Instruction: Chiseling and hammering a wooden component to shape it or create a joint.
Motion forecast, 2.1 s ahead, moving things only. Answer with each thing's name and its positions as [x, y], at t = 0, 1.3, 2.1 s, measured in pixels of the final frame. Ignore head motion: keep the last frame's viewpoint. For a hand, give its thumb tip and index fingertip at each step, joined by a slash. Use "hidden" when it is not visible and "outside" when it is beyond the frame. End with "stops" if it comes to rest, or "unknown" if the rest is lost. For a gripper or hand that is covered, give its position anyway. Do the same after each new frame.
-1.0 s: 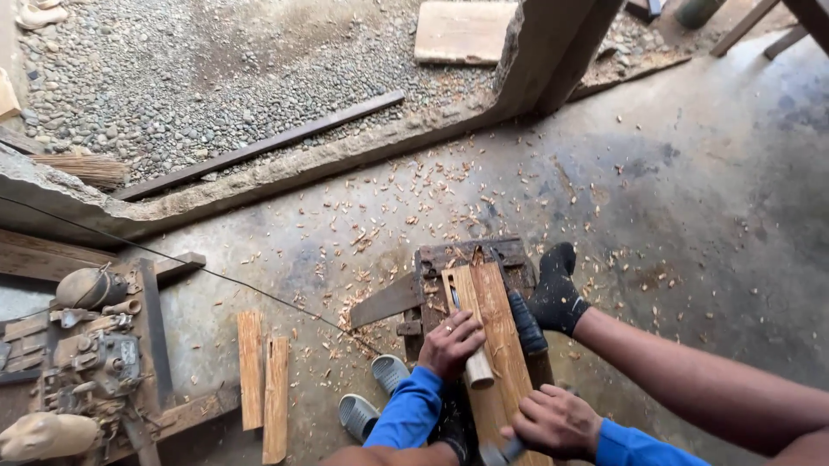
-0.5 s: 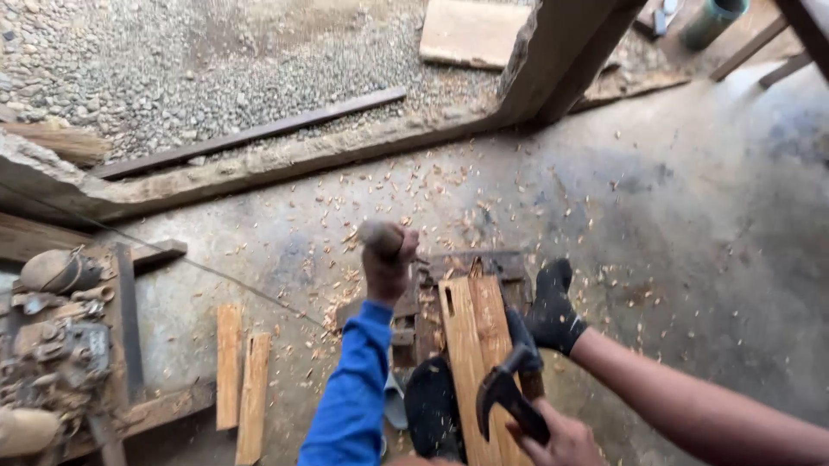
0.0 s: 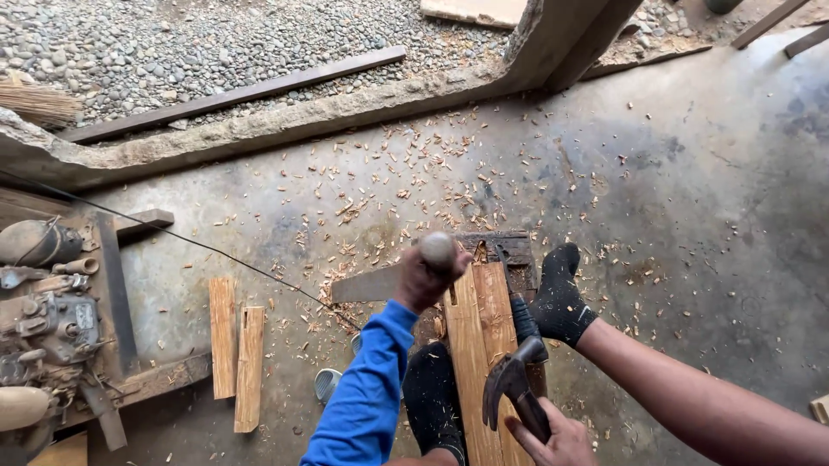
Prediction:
claw hammer: [517, 386] [558, 321] [507, 258]
right hand: [523, 441]/[530, 434] [539, 351]/[536, 319] [509, 301]/[526, 297]

